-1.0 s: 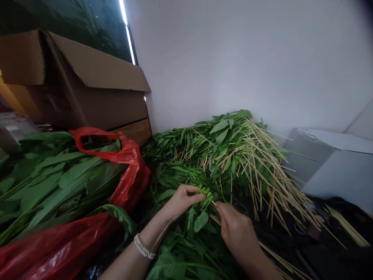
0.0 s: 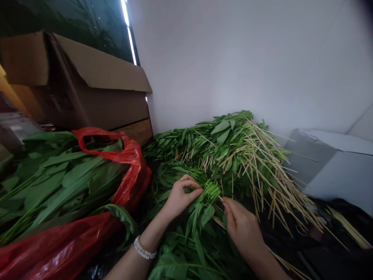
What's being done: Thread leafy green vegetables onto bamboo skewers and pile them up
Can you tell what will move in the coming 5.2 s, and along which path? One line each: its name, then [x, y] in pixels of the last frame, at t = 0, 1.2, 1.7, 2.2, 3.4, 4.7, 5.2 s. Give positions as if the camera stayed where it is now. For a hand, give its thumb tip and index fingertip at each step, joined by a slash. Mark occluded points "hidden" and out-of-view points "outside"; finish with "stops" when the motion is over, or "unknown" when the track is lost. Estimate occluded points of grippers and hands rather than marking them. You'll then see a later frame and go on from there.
bamboo skewer with leafy greens: [210, 192] [207, 196] [216, 191] [207, 194] [208, 195] [209, 199] [209, 200]
leafy green stem: hidden hidden [164, 177] [195, 189] [196, 192] [199, 192] [199, 197]
left hand: [203, 189]/[202, 191] [190, 175]/[190, 173] [161, 168]/[161, 168] [201, 184]/[201, 182] [204, 188]/[202, 186] [207, 193]/[208, 187] [203, 189]/[201, 189]

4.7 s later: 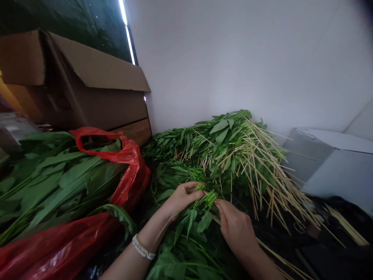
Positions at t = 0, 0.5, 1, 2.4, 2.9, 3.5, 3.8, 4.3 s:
bamboo skewer with leafy greens: [208, 198] [208, 199] [209, 198] [224, 152] [206, 160] [202, 161] [218, 150] [231, 143]
leafy green stem: [198, 191] [197, 196] [201, 199] hidden hidden hidden hidden hidden
left hand: [205, 193]/[207, 186] [201, 188]/[200, 188] [207, 190]/[204, 192] [202, 188]/[200, 183] [190, 181]/[192, 178] [189, 185]/[188, 180] [186, 179]/[187, 179] [184, 178]/[184, 179]
right hand: [222, 207]/[213, 204] [223, 209]/[214, 205] [223, 208]/[214, 206] [249, 188]/[244, 185] [229, 198]/[223, 199] [226, 198]/[220, 200] [237, 190]/[230, 189] [249, 184]/[243, 183]

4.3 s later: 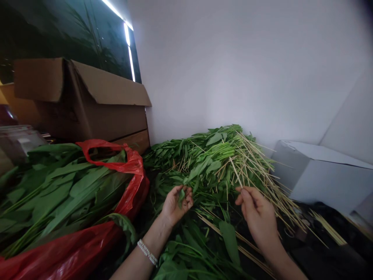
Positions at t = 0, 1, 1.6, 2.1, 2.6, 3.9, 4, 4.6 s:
bamboo skewer with leafy greens: [226, 155] hidden [230, 128] [230, 128] [230, 128] [230, 128] [230, 128] hidden
thin bamboo skewer: hidden hidden hidden [214, 225] [218, 223] [213, 201] stops
green stem with a broad leaf: hidden hidden hidden hidden hidden [190, 189] [190, 190] [187, 212]
left hand: [184, 187]/[184, 188] [185, 186]/[184, 189] [188, 190]/[189, 192] [185, 183]/[184, 180] [193, 193]/[194, 192] [192, 188]/[196, 186] [194, 188]/[196, 185] [196, 190]/[196, 189]

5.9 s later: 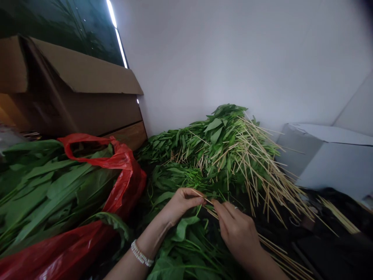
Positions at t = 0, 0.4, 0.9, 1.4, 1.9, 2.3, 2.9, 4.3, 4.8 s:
thin bamboo skewer: [208, 201] [222, 187] [224, 184] [230, 183] [231, 182] [224, 185] [209, 196] stops
green stem with a broad leaf: [188, 222] [225, 220] [208, 213] [212, 207] [212, 206] [207, 210] [196, 225] stops
left hand: [205, 199]/[206, 198] [189, 180]/[190, 181] [185, 198]/[189, 189] unknown
right hand: [221, 211]/[212, 202] [234, 199]/[228, 193] [236, 197]/[231, 191] [239, 195]/[234, 189] [240, 194]/[235, 188] [235, 198]/[229, 192] [223, 207]/[214, 201] stops

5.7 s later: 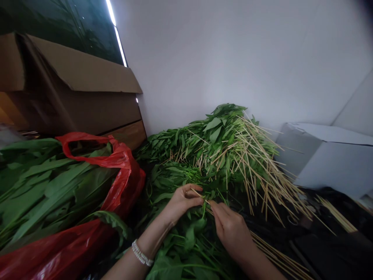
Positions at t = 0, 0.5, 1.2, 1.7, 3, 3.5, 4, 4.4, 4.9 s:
thin bamboo skewer: [205, 200] [229, 183] [237, 180] [209, 193] [208, 196] [206, 200] [219, 190] [216, 192] [213, 191]
green stem with a broad leaf: [194, 229] [221, 221] [220, 210] [202, 226] [203, 225] [202, 226] [211, 225] [206, 224] [205, 225]
leafy green stem: [192, 211] [201, 206] [209, 192] [190, 205] [192, 207] [192, 209] [194, 207] [192, 211] [190, 211]
leafy green stem: hidden hidden [200, 220] [183, 187] [190, 191] [196, 198] [207, 200] [204, 202] [202, 202]
left hand: [203, 198]/[200, 188] [200, 201]/[201, 203] [199, 220]/[201, 217] [186, 179]/[186, 176] [196, 187]/[197, 184] [201, 194]/[200, 194] [188, 184]/[190, 180] [188, 194]/[190, 191] [195, 190]/[195, 186]
right hand: [218, 210]/[208, 202] [238, 197]/[232, 192] [244, 193]/[239, 188] [225, 208]/[216, 200] [220, 208]/[212, 200] [220, 210]/[210, 200] [231, 202]/[224, 197] [228, 204]/[221, 199] [226, 204]/[220, 200]

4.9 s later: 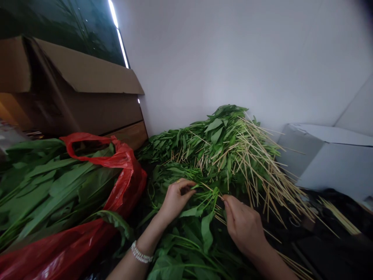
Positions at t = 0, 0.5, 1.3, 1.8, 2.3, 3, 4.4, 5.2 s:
thin bamboo skewer: [215, 192] [210, 196] [210, 197] [208, 200] [213, 194] [214, 193] [209, 194] [207, 197]
leafy green stem: [191, 189] [192, 190] [194, 192] [200, 202] hidden hidden hidden hidden
leafy green stem: hidden hidden hidden hidden hidden [195, 189] [187, 201] [189, 206]
left hand: [197, 191]/[197, 186] [198, 187]/[197, 182] [198, 188]/[198, 186] [204, 197]/[204, 193] [205, 214]/[216, 211] [193, 185]/[193, 186] [195, 184]/[197, 185] [201, 189]/[201, 192]
right hand: [229, 205]/[222, 201] [225, 208]/[216, 201] [224, 209]/[215, 201] [222, 211]/[212, 203] [224, 205]/[218, 201] [227, 204]/[219, 199] [224, 208]/[215, 199] [222, 211]/[214, 202]

